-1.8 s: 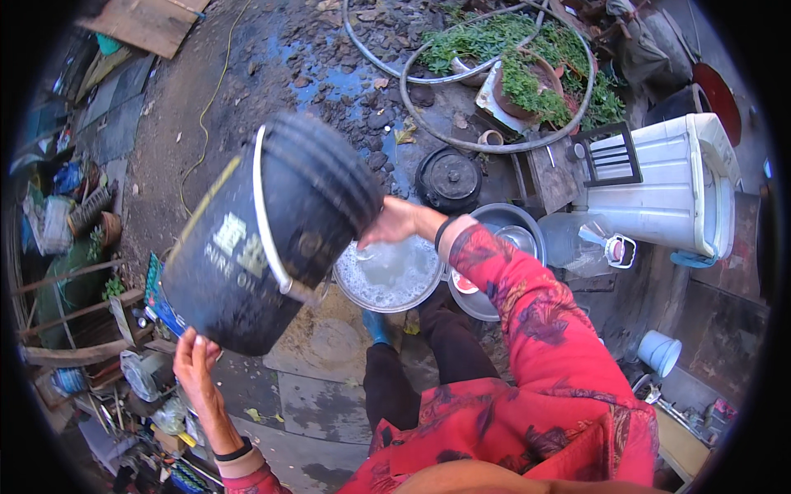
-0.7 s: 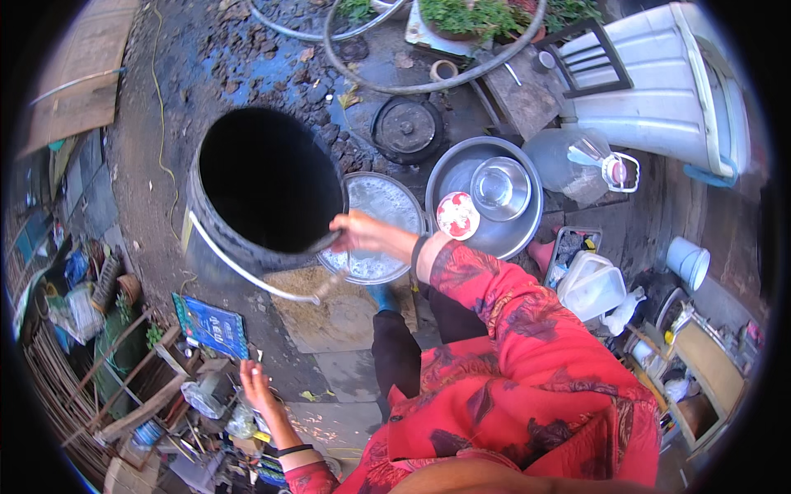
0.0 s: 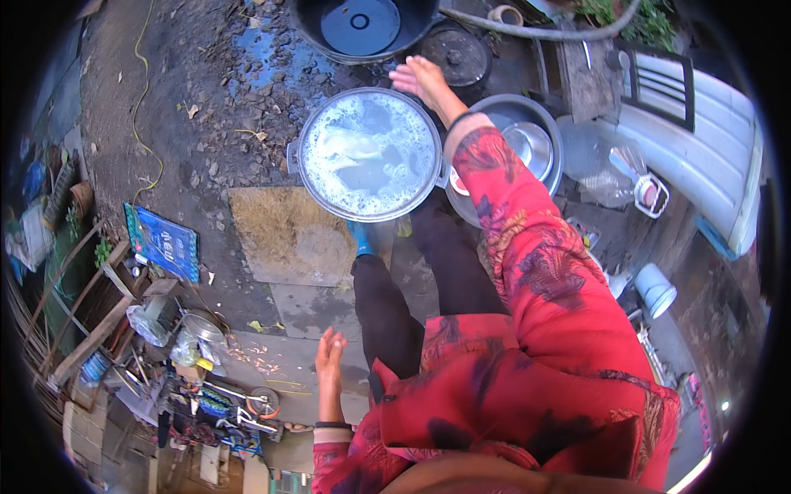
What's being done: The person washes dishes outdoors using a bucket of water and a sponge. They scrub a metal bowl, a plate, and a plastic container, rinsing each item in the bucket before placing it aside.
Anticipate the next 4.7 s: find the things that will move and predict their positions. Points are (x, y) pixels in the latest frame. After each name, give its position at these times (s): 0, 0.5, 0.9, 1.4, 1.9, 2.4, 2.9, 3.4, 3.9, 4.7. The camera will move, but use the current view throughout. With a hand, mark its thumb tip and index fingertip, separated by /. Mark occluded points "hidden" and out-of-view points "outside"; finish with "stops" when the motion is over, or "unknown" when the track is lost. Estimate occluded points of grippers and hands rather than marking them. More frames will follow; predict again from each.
clean white plastic container: (585, 294) (585, 294) (585, 294) (585, 294) (586, 296) (573, 302) (515, 267) (489, 260) (427, 254) (247, 250)
white plastic container with orange stains: (570, 270) (570, 270) (570, 270) (570, 270) (570, 270) (570, 270) (558, 264) (569, 276) (505, 263) (396, 163)
left hand: (338, 342)/(331, 329) (271, 282)/(274, 269) (363, 309)/(353, 286) (479, 322)/(475, 308) (486, 302)/(479, 291) (519, 296)/(510, 275) (480, 277)/(469, 258) (453, 270)/(436, 250) (384, 260)/(370, 246) (243, 267)/(238, 259)
right hand: (408, 58)/(406, 59) (466, 272)/(456, 273) (491, 303)/(476, 302) (540, 307)/(534, 310) (549, 300)/(545, 302) (528, 299)/(528, 296) (563, 274)/(571, 276) (570, 290)/(568, 289) (513, 282)/(511, 277) (403, 174)/(427, 148)

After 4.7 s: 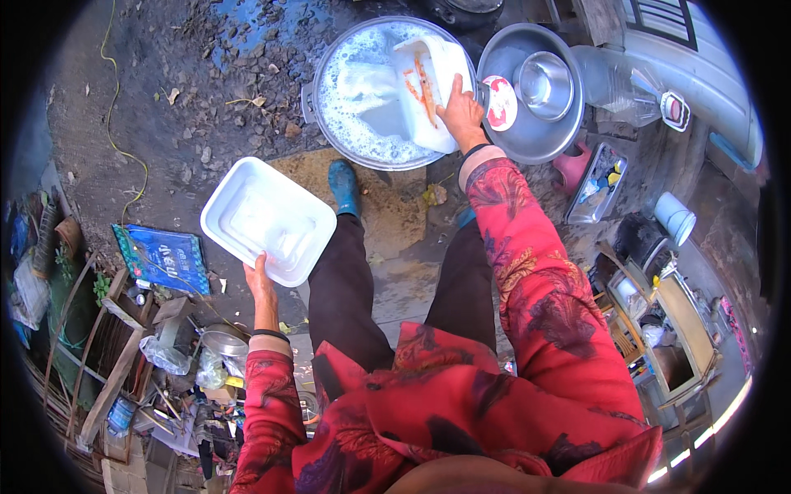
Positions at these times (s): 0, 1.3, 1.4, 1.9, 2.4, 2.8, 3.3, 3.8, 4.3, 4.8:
clean white plastic container: (268, 221) (286, 112) (256, 101) (235, 132) (282, 150) (274, 155) (306, 88) (373, 88) (378, 102) (392, 103)
white plastic container with orange stains: (433, 93) (405, 95) (400, 96) (415, 110) stops
white-green dishcloth: (367, 84) (367, 84) (367, 84) (367, 84) (376, 94) (396, 104) (424, 83) (377, 72) (348, 88) (374, 127)
left hand: (262, 253)/(253, 247) (254, 150)/(256, 142) (234, 137)/(239, 127) (222, 157)/(222, 154) (260, 169)/(259, 166) (256, 180)/(253, 177) (275, 120)/(258, 101) (346, 101)/(331, 74) (351, 104)/(342, 90) (360, 107)/(356, 88)
right hand: (438, 108)/(460, 75) (433, 99)/(443, 96) (429, 97)/(438, 91) (380, 98)/(369, 89) (402, 99)/(400, 95) (421, 78)/(409, 71) (428, 82)/(430, 77) (377, 71)/(375, 57) (347, 92)/(341, 77) (370, 118)/(363, 108)

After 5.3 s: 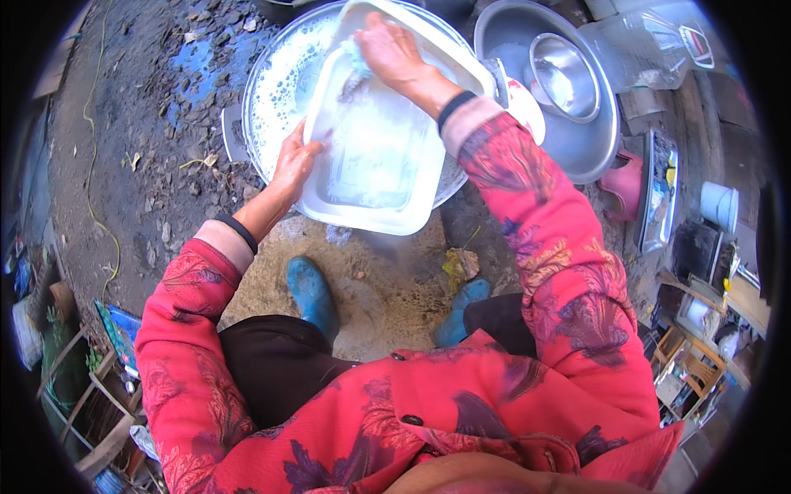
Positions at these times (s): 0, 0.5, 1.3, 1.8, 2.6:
clean white plastic container: (373, 142) (375, 121) (352, 118) (346, 103) (372, 121)
white-green dishcloth: (360, 62) (344, 87) (284, 43) (407, 54) (355, 160)
left hand: (322, 149)/(323, 117) (329, 108)/(326, 95) (303, 109)/(302, 73) (289, 91)/(292, 61) (323, 112)/(323, 80)
right hand: (365, 42)/(362, 39) (328, 96)/(332, 74) (303, 45)/(306, 25) (452, 51)/(445, 35) (363, 168)/(358, 152)

